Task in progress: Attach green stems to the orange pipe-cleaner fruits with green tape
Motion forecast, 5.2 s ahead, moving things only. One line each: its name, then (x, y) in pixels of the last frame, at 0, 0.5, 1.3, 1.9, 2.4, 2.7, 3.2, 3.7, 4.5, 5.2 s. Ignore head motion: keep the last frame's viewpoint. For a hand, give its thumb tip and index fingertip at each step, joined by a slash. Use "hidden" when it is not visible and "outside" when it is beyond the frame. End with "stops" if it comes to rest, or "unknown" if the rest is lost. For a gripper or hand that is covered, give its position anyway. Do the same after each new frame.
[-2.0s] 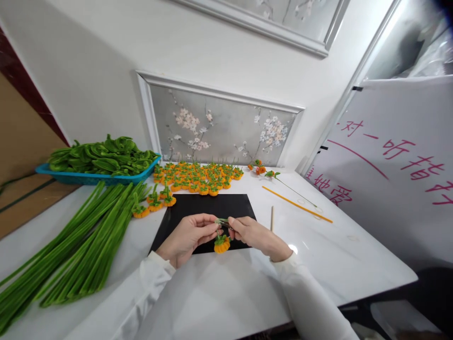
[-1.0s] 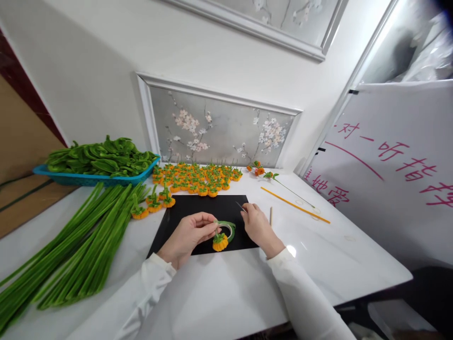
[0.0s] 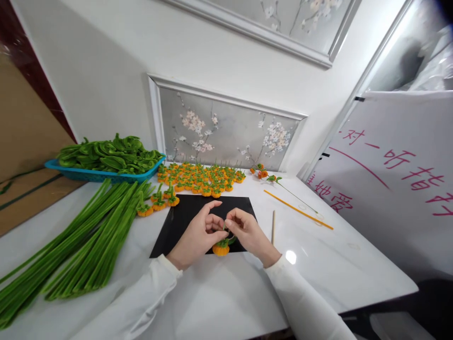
orange pipe-cleaner fruit with green stem: (221, 247) (220, 246) (218, 244) (220, 251) (218, 246) (219, 248) (219, 247) (220, 251) (221, 248) (223, 227)
left hand: (229, 230)/(223, 205) (228, 229)/(220, 198) (230, 228)/(225, 214) (229, 229)/(230, 213) (231, 230)/(228, 212) (231, 232)/(230, 216) (230, 229)/(227, 208) (233, 233)/(230, 210) (229, 229)/(226, 207) (230, 228)/(228, 219)

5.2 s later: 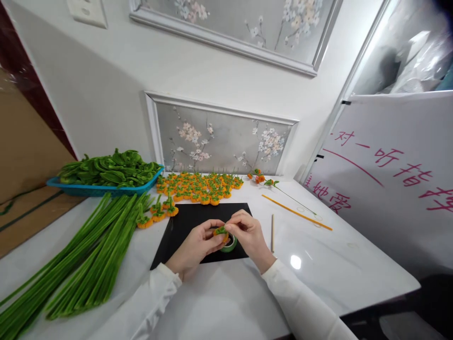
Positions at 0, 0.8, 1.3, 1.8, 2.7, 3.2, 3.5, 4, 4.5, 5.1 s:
orange pipe-cleaner fruit with green stem: (222, 235) (218, 234) (220, 245) (223, 249) (224, 235) (225, 201) (224, 203) (209, 205) hidden hidden
left hand: (229, 235)/(226, 226) (227, 233)/(229, 228) (227, 234)/(228, 244) (231, 240)/(231, 250) (222, 228)/(225, 223) (206, 219)/(211, 216) (207, 223)/(213, 220) (205, 222)/(208, 220) (193, 223)/(194, 220) (194, 222)/(194, 218)
right hand: (226, 225)/(227, 228) (227, 225)/(223, 222) (225, 225)/(220, 228) (224, 227)/(226, 235) (232, 220)/(229, 224) (227, 192)/(225, 196) (227, 197)/(227, 192) (208, 205)/(206, 198) (158, 205)/(166, 190) (176, 186)/(175, 187)

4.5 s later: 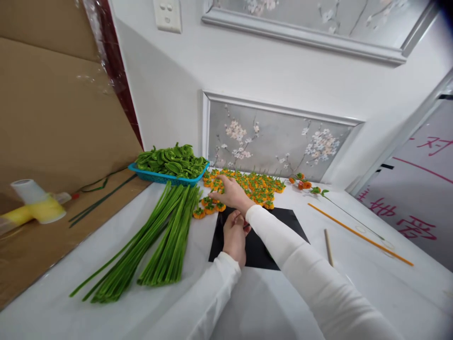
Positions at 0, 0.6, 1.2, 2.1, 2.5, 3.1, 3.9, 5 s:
orange pipe-cleaner fruit with green stem: hidden (228, 185) (253, 213) (264, 244) (261, 230) (260, 232) (268, 217) (274, 226)
roll of green tape: (277, 244) (277, 244) (277, 244) (281, 240) (291, 241) (300, 250) (292, 249) (292, 249)
left hand: (246, 215)/(245, 212) (246, 214)/(245, 211) (266, 213)/(261, 212) (264, 239)/(281, 243) (271, 231)/(278, 225) (275, 219)/(269, 226) (274, 222)/(269, 214) (274, 225)/(277, 226)
right hand: (211, 192)/(217, 179) (232, 176)/(230, 177) (278, 214)/(274, 213) (288, 234)/(281, 232) (298, 246)/(280, 238) (290, 242)/(289, 239) (278, 229)/(277, 230) (274, 226)/(274, 226)

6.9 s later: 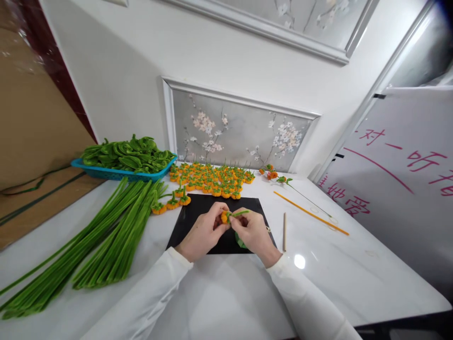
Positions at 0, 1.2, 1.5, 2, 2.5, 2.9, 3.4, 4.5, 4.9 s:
orange pipe-cleaner fruit with green stem: (226, 217) (227, 214) (230, 221) (228, 220) (228, 219) (226, 225) (226, 230) (218, 233) (220, 234)
left hand: (229, 224)/(233, 214) (229, 218)/(231, 208) (229, 216)/(235, 213) (229, 215)/(230, 209) (233, 218)/(231, 212) (227, 216)/(232, 221) (236, 225)/(228, 230) (232, 226)/(226, 233) (233, 226)/(227, 234)
right hand: (232, 218)/(230, 221) (233, 216)/(233, 223) (233, 216)/(233, 225) (232, 217)/(232, 227) (231, 218)/(236, 233) (230, 220)/(234, 234) (231, 225)/(233, 226) (222, 235)/(226, 229) (226, 230)/(227, 225)

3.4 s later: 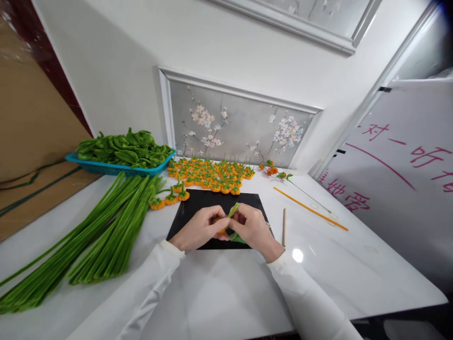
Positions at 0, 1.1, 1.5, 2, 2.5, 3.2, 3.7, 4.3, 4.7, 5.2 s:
orange pipe-cleaner fruit with green stem: (224, 226) (217, 228) (219, 230) (217, 231) (224, 213) (226, 215) (226, 215) (227, 219) (223, 214) (228, 219)
left hand: (235, 220)/(226, 225) (231, 222)/(225, 229) (232, 222)/(226, 229) (221, 197)/(228, 226) (232, 221)/(227, 208) (232, 223)/(228, 204) (231, 214)/(232, 207) (231, 210)/(230, 209) (232, 221)/(229, 208) (232, 218)/(230, 217)
right hand: (230, 220)/(232, 221) (221, 230)/(224, 224) (224, 225)/(226, 221) (224, 228)/(220, 228) (232, 215)/(230, 217) stops

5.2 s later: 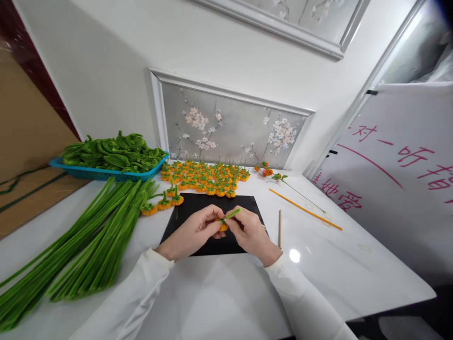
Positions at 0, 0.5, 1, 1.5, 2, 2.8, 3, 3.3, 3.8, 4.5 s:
orange pipe-cleaner fruit with green stem: (223, 225) (216, 223) (217, 230) (217, 221) (217, 223) (214, 235) (215, 234) (220, 226) (218, 223) (216, 221)
left hand: (227, 223)/(225, 222) (224, 227)/(224, 226) (219, 226)/(221, 217) (228, 223)/(226, 221) (227, 227)/(225, 223) (220, 233)/(218, 234) (221, 231)/(221, 232) (225, 222)/(224, 212) (221, 211)/(219, 212) (223, 216)/(223, 211)
right hand: (228, 220)/(224, 225) (227, 221)/(223, 226) (224, 223)/(222, 227) (227, 218)/(225, 222) (226, 219)/(225, 225) (222, 228)/(218, 225) (223, 226)/(219, 228) (228, 219)/(225, 223) stops

